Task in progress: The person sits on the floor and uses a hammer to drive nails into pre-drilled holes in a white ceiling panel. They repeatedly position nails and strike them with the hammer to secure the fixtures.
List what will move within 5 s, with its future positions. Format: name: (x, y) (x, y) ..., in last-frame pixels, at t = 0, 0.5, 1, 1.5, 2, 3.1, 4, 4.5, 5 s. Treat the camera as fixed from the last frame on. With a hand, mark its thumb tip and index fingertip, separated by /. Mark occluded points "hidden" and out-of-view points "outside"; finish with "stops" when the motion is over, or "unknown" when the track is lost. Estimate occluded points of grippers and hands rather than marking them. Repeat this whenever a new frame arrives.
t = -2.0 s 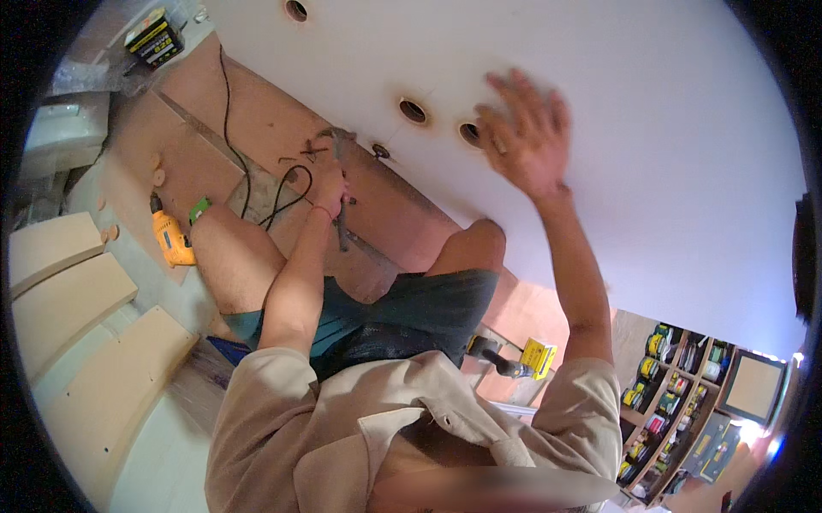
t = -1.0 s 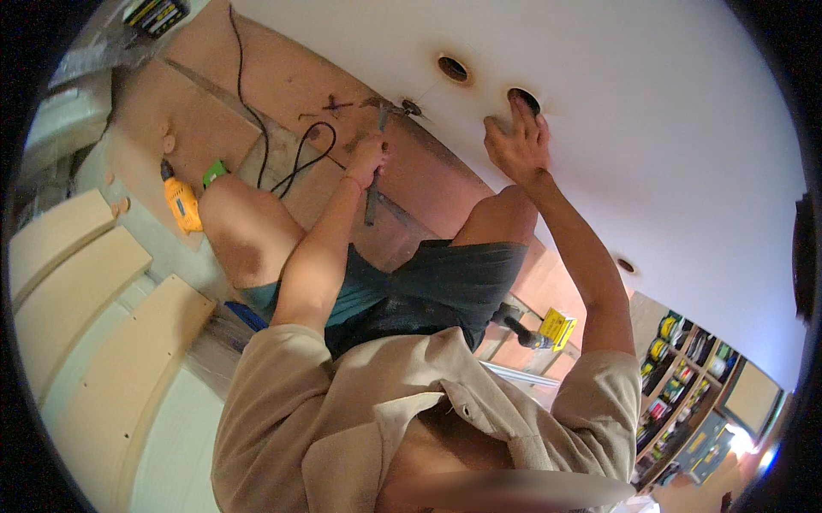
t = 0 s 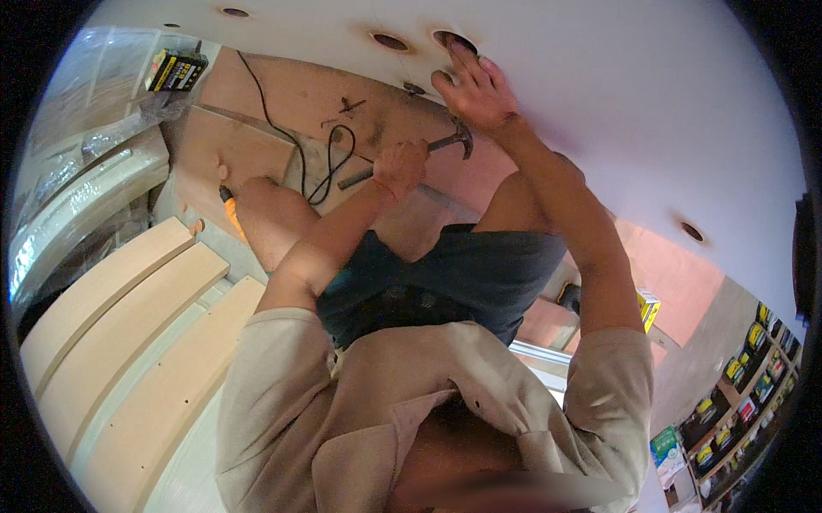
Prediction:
claw hammer: (424, 150) (411, 142) (429, 148) (408, 137) (425, 145) (391, 121) (380, 140) (398, 133) (398, 137)
left hand: (421, 157)/(413, 152) (421, 162)/(415, 155) (425, 159)/(419, 152) (414, 154)/(403, 151) (424, 151)/(416, 146) (397, 123)/(392, 142) (382, 135)/(380, 140) (404, 139)/(395, 139) (401, 144)/(396, 146)

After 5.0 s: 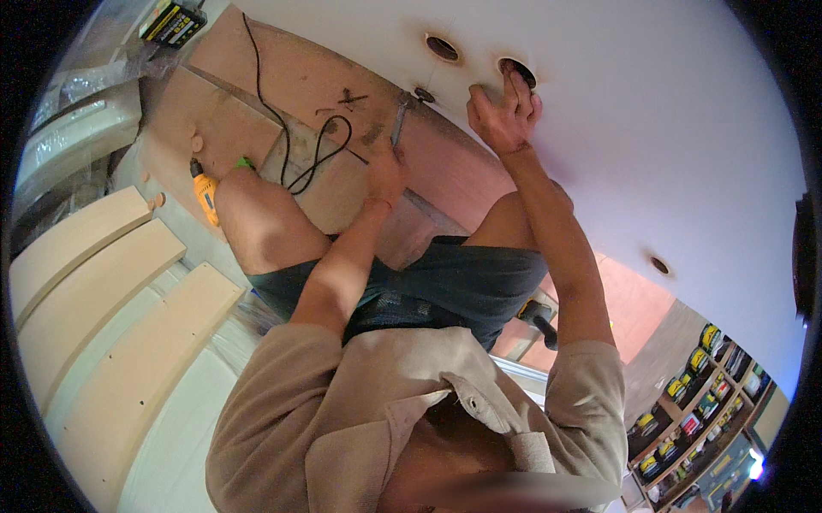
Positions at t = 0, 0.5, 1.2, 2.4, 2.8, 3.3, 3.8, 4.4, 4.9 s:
claw hammer: (396, 140) (406, 154) (380, 125) (383, 150) (445, 173) (431, 169) (409, 139) (430, 154) (437, 179)
left hand: (398, 148)/(391, 148) (400, 144)/(411, 155) (381, 110)/(383, 125) (380, 158)/(377, 149) (448, 175)/(440, 171) (430, 165)/(429, 157) (415, 141)/(411, 128) (430, 159)/(429, 154) (437, 179)/(442, 163)

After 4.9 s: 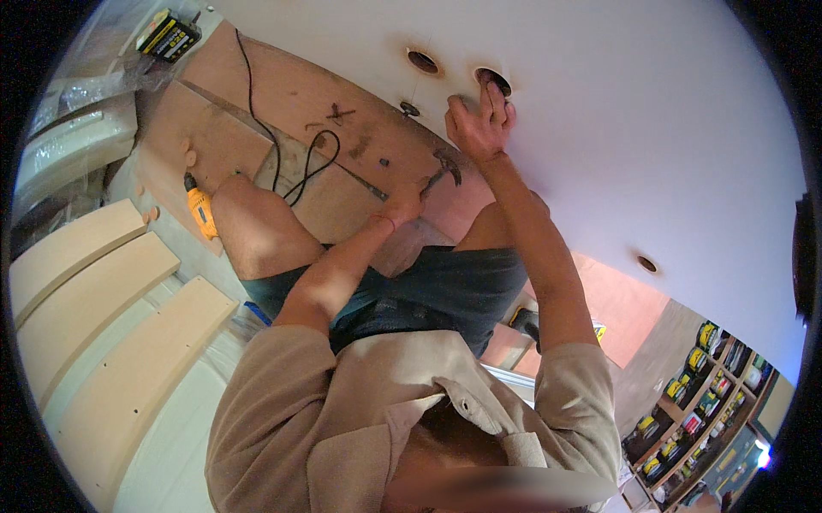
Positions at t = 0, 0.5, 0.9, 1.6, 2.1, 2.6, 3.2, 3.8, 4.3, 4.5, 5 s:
claw hammer: (424, 191) (410, 174) (398, 161) (396, 138) (406, 135) (382, 145) (369, 134) (404, 192) (398, 180) stops
left hand: (423, 191)/(429, 176) (421, 170)/(429, 160) (422, 168)/(425, 153) (387, 135)/(391, 152) (397, 139)/(389, 146) (385, 139)/(374, 139) (382, 140)/(377, 138) (418, 187)/(417, 188) (410, 100)/(422, 109) (413, 101)/(424, 111) (373, 131)/(373, 143)
right hand: (456, 108)/(454, 106) (457, 107)/(455, 104) (457, 108)/(457, 106) (449, 113)/(447, 104) (449, 111)/(447, 106) (449, 115)/(447, 106) (453, 110)/(454, 99) (464, 111)/(464, 101) (473, 109)/(470, 105) stops

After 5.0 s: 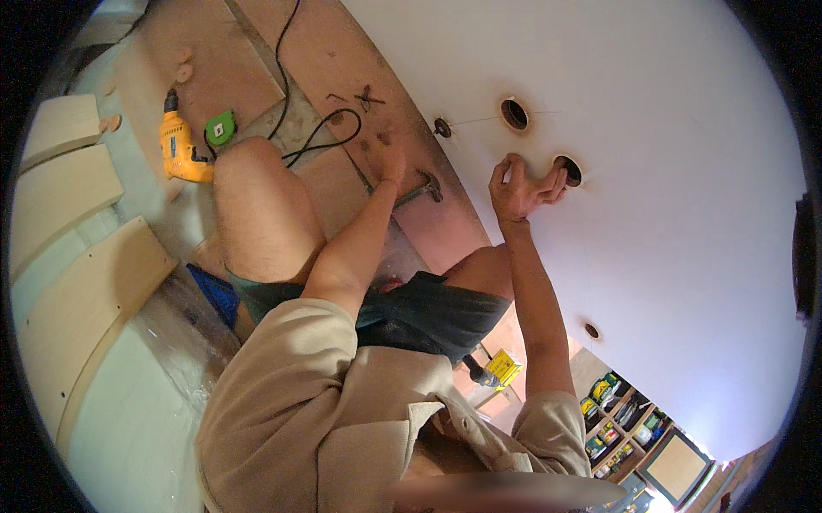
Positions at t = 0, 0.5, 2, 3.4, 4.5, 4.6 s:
claw hammer: (406, 198) (402, 213) (395, 212) (412, 206) (408, 165) (407, 164)
small metal nail: hidden hidden (433, 189) (443, 141) stops
left hand: (393, 130)/(383, 140) (393, 223)/(388, 208) (401, 218)/(390, 201) (408, 218)/(396, 211) (399, 171)/(408, 191) (397, 170)/(406, 190)
right hand: (507, 161)/(511, 157) (507, 156)/(511, 152) (417, 198)/(430, 197) (442, 146)/(447, 146) (436, 144)/(440, 146) (435, 142)/(439, 144)

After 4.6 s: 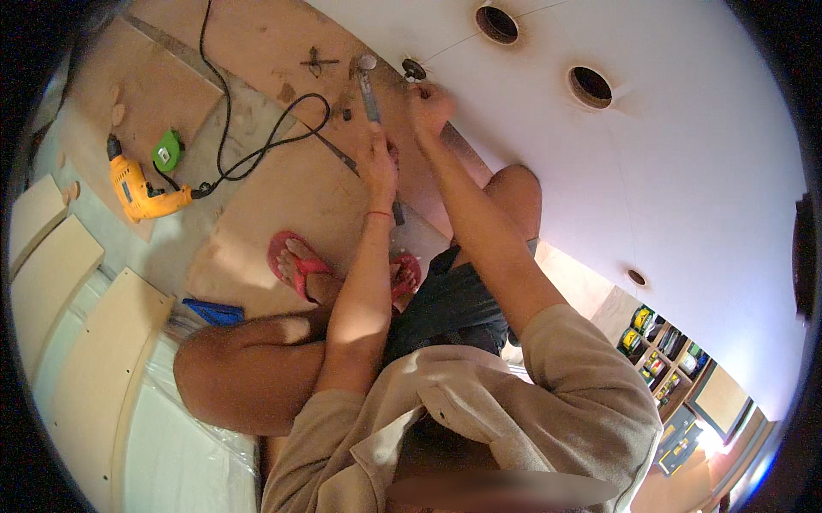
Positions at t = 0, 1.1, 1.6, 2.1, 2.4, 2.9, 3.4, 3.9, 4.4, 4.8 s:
claw hammer: (374, 118) (354, 125) (355, 138) stops
small metal nail: (416, 83) (412, 78) (418, 77) (394, 123) (418, 79) (419, 73) (419, 80) (420, 85) (423, 86) (409, 80)
left hand: (372, 127)/(390, 148) (362, 130)/(364, 140) (363, 144)/(354, 153) stops
right hand: (411, 85)/(417, 87) (408, 82)/(414, 87) (417, 79)/(415, 94) (378, 115)/(382, 114) (413, 80)/(415, 94) (417, 74)/(416, 84) (419, 78)/(420, 87) (418, 78)/(416, 86) (424, 79)/(416, 87) (420, 73)/(412, 74)

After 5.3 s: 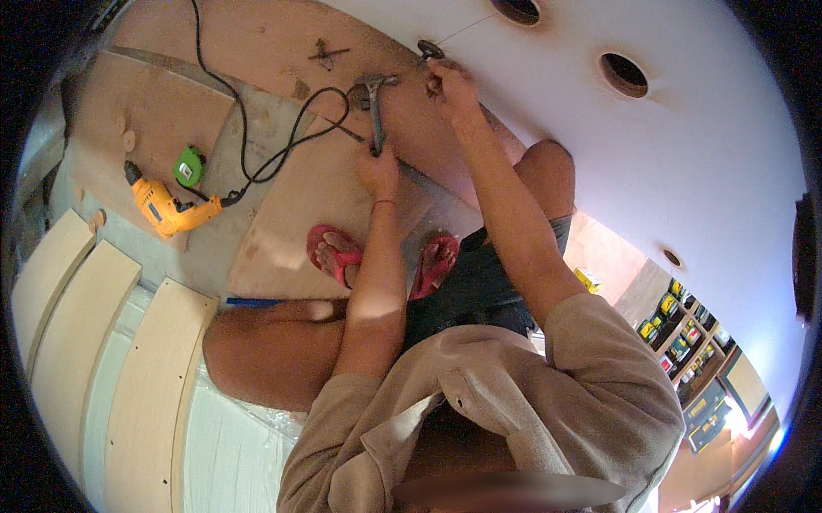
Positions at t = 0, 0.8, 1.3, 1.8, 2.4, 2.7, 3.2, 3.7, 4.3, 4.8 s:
claw hammer: (376, 128) (372, 126) (373, 125) (373, 127) (369, 128) (369, 128) (378, 125) (405, 139) (423, 126) (446, 109)
small metal nail: (425, 60) (423, 61) (403, 82) (447, 107) (429, 99) (429, 103) (427, 61) (424, 55) (451, 76) (591, 148)
left hand: (387, 142)/(372, 143) (384, 138)/(375, 143) (381, 140)/(375, 144) (379, 143)/(366, 141) (379, 148)/(362, 144) (381, 148)/(365, 143) (386, 130)/(370, 128) (384, 125)/(416, 139) (411, 109)/(425, 117) (446, 94)/(455, 97)
right hand: (428, 61)/(427, 67) (424, 61)/(423, 69) (407, 77)/(407, 82) (445, 106)/(442, 108) (423, 101)/(421, 110) (425, 102)/(423, 106) (431, 63)/(428, 66) (427, 55)/(426, 59) (452, 86)/(456, 85) (585, 159)/(584, 154)

